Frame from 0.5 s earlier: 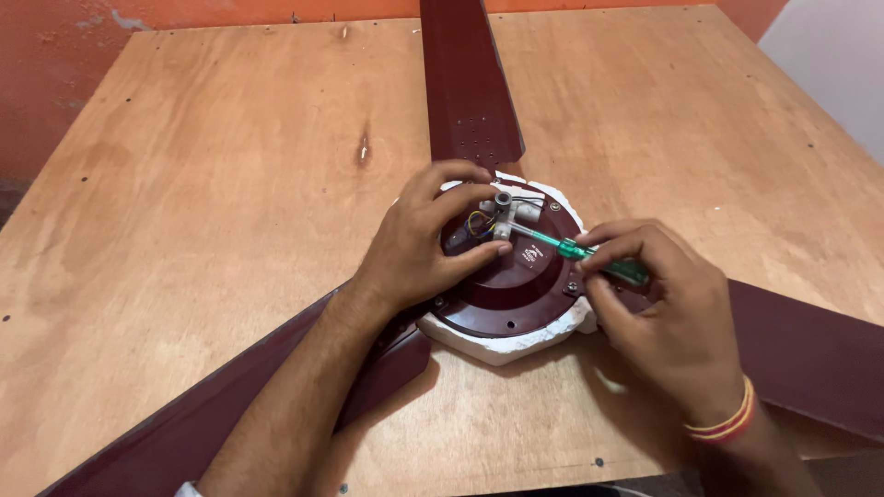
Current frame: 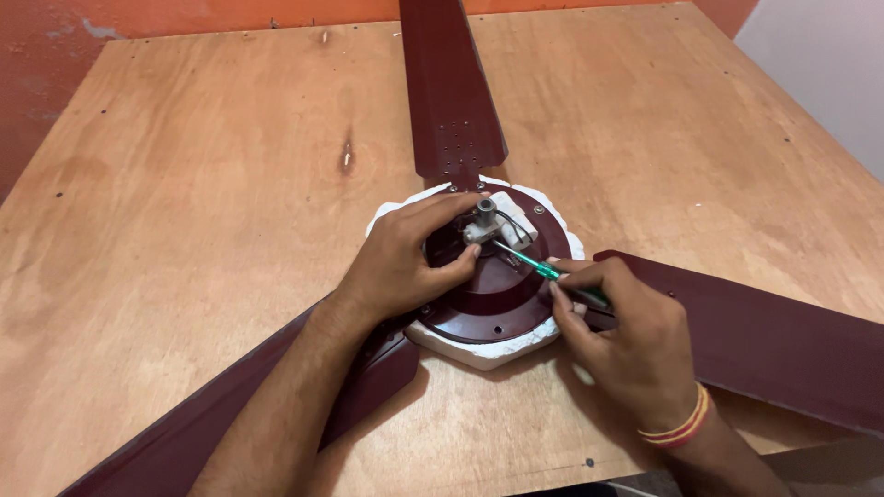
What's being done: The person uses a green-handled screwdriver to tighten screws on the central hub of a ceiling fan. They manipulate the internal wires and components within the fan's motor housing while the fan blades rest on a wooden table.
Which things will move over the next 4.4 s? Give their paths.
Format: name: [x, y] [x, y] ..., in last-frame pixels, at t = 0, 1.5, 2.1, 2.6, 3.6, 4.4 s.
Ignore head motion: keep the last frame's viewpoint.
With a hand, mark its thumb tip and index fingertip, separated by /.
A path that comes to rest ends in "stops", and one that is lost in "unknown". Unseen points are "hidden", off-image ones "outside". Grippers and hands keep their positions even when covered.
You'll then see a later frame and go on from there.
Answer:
right hand: [553, 293]/[571, 279] [553, 299]/[556, 272] [558, 286]/[557, 248] [559, 276]/[553, 259] [549, 286]/[551, 249] [552, 282]/[539, 244]

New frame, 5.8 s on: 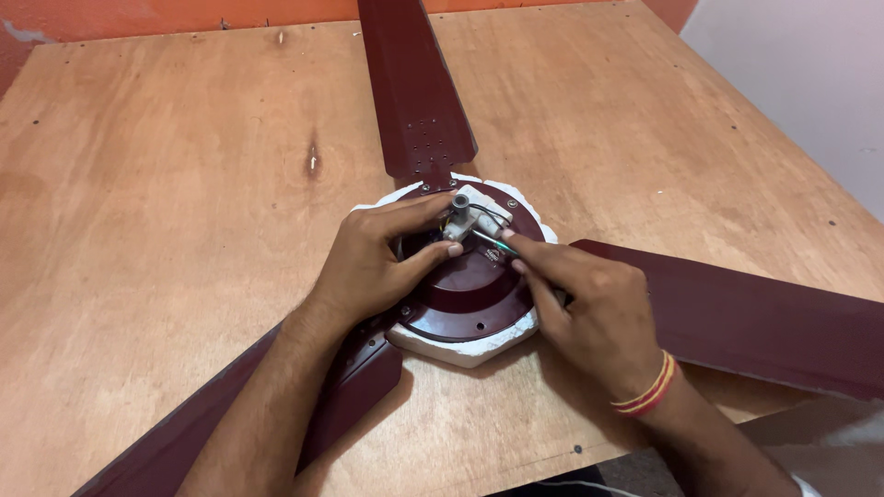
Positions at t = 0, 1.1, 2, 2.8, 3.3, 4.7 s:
green-handled screwdriver: [519, 255] [519, 256] [518, 259] [520, 260] [519, 256] [467, 143]
left hand: [457, 252]/[455, 193] [457, 252]/[454, 195] [455, 251]/[449, 195] [456, 252]/[453, 197] [458, 251]/[454, 196] [440, 181]/[416, 109]
right hand: [517, 267]/[508, 236] [534, 275]/[502, 238] [511, 265]/[504, 238] [520, 281]/[502, 238] [513, 260]/[504, 240] [454, 143]/[469, 139]

